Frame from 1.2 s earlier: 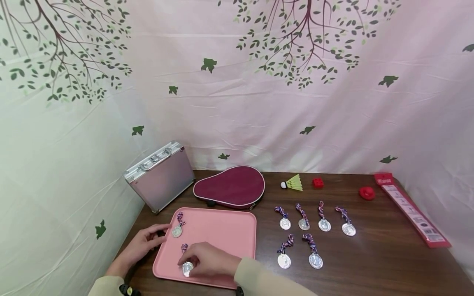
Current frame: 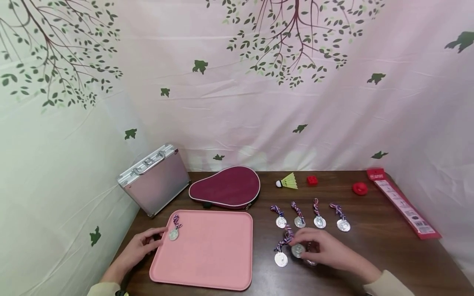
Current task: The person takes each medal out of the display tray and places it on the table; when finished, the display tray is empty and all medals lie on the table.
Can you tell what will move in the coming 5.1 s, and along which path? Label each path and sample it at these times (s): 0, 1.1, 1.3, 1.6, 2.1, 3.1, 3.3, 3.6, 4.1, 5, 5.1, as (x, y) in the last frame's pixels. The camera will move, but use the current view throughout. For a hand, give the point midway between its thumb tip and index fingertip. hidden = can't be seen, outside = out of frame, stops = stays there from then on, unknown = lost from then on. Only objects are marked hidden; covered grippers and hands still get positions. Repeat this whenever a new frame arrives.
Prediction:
silver medal with striped ribbon: (298, 249) (332, 252) stops
right hand: (300, 253) (332, 258) (333, 258) (320, 239) (261, 220) (185, 232) (179, 235) (175, 237) (178, 234) (182, 238) (183, 238)

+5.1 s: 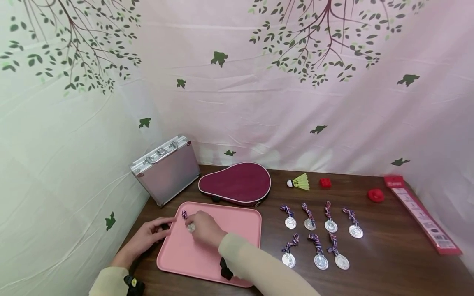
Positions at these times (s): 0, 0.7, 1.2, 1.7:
silver medal with striped ribbon: (191, 226) (214, 229) (260, 226) (320, 229)
right hand: (191, 231) (214, 234) (264, 227) (327, 229)

